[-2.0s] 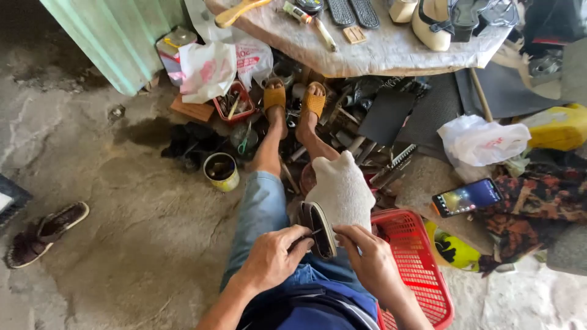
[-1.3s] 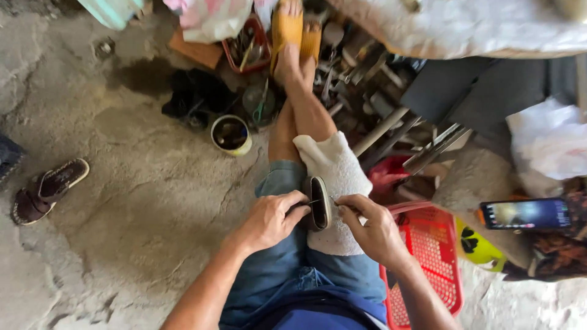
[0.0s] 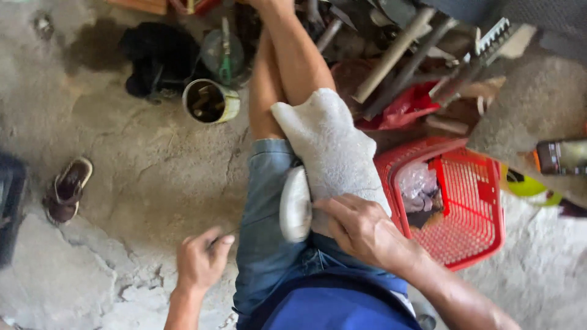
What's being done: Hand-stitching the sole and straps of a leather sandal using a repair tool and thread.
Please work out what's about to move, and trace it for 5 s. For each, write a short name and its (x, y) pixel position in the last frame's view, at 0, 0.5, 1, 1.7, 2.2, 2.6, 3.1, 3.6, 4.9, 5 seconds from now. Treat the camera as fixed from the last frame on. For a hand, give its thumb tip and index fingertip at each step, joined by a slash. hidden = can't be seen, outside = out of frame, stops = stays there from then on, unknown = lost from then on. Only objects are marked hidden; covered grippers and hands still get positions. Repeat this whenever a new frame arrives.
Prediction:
brown leather sandal with white sole: (295, 204) (295, 204) (329, 192) (331, 190) (328, 192) (335, 190) (334, 190) (315, 199) (336, 186) (339, 184)
stitching awl: (213, 244) (258, 223) (303, 203) (316, 196) (318, 205) (319, 204) (305, 215) (247, 237) (334, 197) (340, 195)
left hand: (230, 239)/(219, 247) (241, 211)/(268, 237) (287, 187)/(308, 220) (312, 189)/(322, 184) (317, 204)/(308, 213) (329, 201)/(329, 201) (322, 226)/(323, 228) (268, 229)/(273, 232) (343, 204)/(348, 215) (349, 203)/(352, 211)
right hand: (330, 217)/(315, 206) (308, 266)/(313, 235) (359, 203)/(367, 220) (358, 201)/(367, 216) (353, 207)/(363, 219) (365, 207)/(371, 221) (362, 210)/(370, 221) (419, 180)/(425, 169) (355, 221)/(378, 221) (358, 215)/(377, 219)

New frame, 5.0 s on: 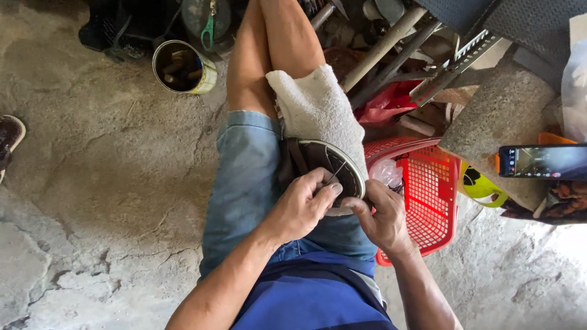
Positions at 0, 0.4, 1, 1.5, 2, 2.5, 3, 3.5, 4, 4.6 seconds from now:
brown leather sandal with white sole: (327, 169) (324, 160) (320, 158) (322, 160) (310, 170) (306, 167) (292, 173) (284, 177) (287, 176) (280, 183)
stitching awl: (328, 179) (323, 160) (335, 166) (334, 168) (312, 183) (298, 185) (284, 186) (269, 188) (281, 186) (265, 195)
left hand: (337, 188)/(339, 196) (315, 190)/(318, 157) (323, 188)/(338, 170) (320, 192)/(337, 172) (299, 206)/(315, 178) (302, 196)/(319, 174) (280, 198)/(294, 177) (267, 195)/(266, 188) (273, 191)/(273, 198) (271, 200)/(253, 203)
right hand: (345, 201)/(361, 206) (369, 171)/(359, 189) (363, 165)/(352, 186) (363, 169)/(354, 188) (322, 197)/(334, 203) (321, 193)/(334, 203) (307, 216)/(310, 183) (311, 197)/(307, 191) (311, 182)/(303, 171) (330, 203)/(304, 190)

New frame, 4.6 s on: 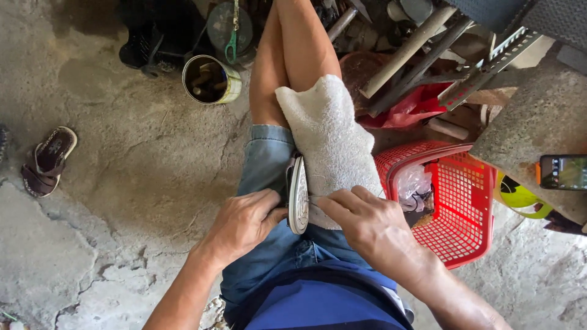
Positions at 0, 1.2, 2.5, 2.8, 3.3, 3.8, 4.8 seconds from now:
brown leather sandal with white sole: (297, 194) (303, 193) (344, 183) (337, 179) (340, 180) (338, 178) (330, 186)
stitching awl: (283, 205) hidden (342, 181) (327, 200) (312, 166) (309, 206) (322, 206)
left hand: (289, 210)/(271, 213) (257, 203)/(262, 231) (330, 173)/(341, 174) (324, 195)/(324, 197) (327, 162)/(327, 159) (335, 208)/(336, 188) (316, 200)/(314, 203)
right hand: (347, 216)/(321, 203) (346, 263)/(340, 276) (367, 198)/(364, 206) (368, 200)/(361, 202) (367, 198)/(360, 201) (361, 203)/(353, 201) (351, 214)/(341, 203)

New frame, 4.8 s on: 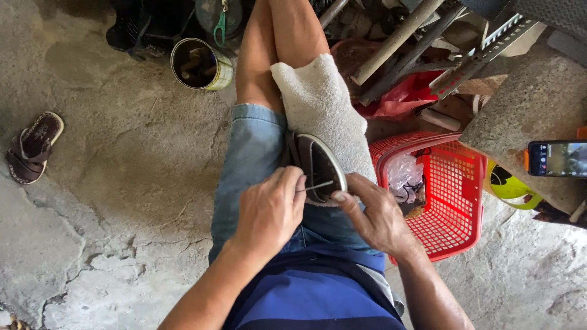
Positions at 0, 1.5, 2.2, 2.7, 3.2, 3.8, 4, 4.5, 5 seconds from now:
brown leather sandal with white sole: (317, 168) (303, 172) (311, 172) (331, 156) (342, 134) (341, 135) (342, 135) (323, 145) (320, 142)
stitching awl: (309, 188) (292, 194) (307, 187) (337, 166) (341, 140) (356, 138) (355, 140) (328, 148) (299, 156)
left hand: (304, 182)/(301, 186) (305, 194)/(298, 181) (311, 190)/(314, 186) (338, 169)/(338, 168) (327, 179)/(332, 138) (337, 164)/(354, 138) (337, 167)/(353, 140) (314, 182)/(331, 153) (325, 173)/(332, 146)
right hand: (338, 195)/(329, 186) (337, 188)/(332, 161) (317, 209)/(331, 189) (351, 186)/(363, 190) (386, 144)/(371, 150) (383, 146)/(369, 133) (381, 147)/(366, 137) (336, 173)/(350, 180) (336, 173)/(342, 160)

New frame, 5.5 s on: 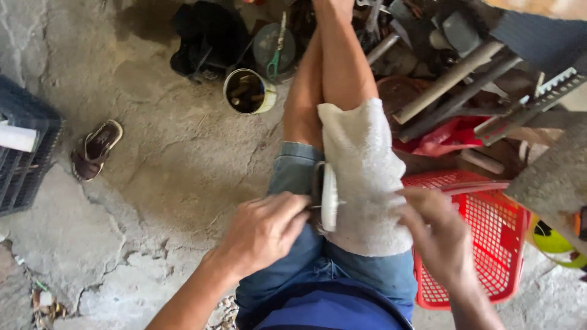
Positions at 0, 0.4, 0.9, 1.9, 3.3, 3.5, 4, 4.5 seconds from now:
brown leather sandal with white sole: (325, 197) (327, 199) (329, 201) (307, 203) (365, 197) (366, 196) (355, 203) (355, 203)
stitching awl: (314, 206) (312, 208) (283, 208) (239, 207) (359, 215) (363, 212) (334, 222) (338, 220)
left hand: (303, 213)/(304, 209) (312, 214)/(305, 218) (323, 220)/(309, 219) (258, 201)/(243, 211) (358, 205)/(362, 201) (363, 201)/(365, 198) (342, 238)/(340, 243) (345, 234)/(337, 247)
right hand: (400, 211)/(394, 208) (352, 221)/(351, 212) (369, 234)/(362, 232) (338, 222)/(331, 217) (387, 222)/(380, 220) (387, 221)/(380, 220) (406, 222)/(390, 212) (487, 223)/(466, 231)

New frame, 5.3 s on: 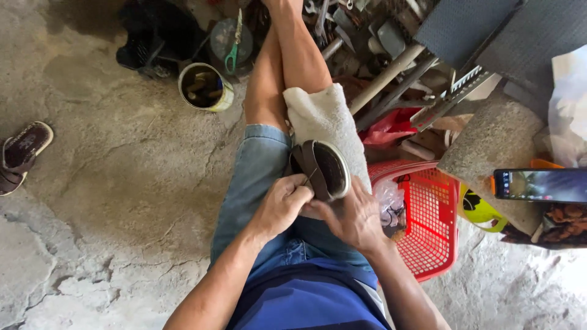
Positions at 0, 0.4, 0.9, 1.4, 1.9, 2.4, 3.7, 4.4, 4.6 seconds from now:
brown leather sandal with white sole: (322, 171) (326, 198) (335, 262) (338, 218) (356, 215) (366, 232) (372, 234) stops
stitching awl: (305, 182) (276, 232) (282, 253) (312, 197) (322, 178) (344, 189) hidden hidden hidden
left hand: (311, 192)/(311, 203) (285, 232)/(285, 237) (307, 251)/(299, 219) (324, 213)/(315, 182) (334, 174)/(329, 164) (323, 222)/(339, 183) (348, 175)/(346, 185) (349, 179)/(341, 192) (349, 181)/(341, 191)
right hand: (316, 201)/(332, 186) (345, 213)/(350, 199) (362, 238)/(354, 236) (343, 214)/(340, 201) (364, 196)/(356, 189) (375, 206)/(360, 202) (372, 211)/(371, 216) (372, 210)/(376, 219) (373, 210)/(371, 218)

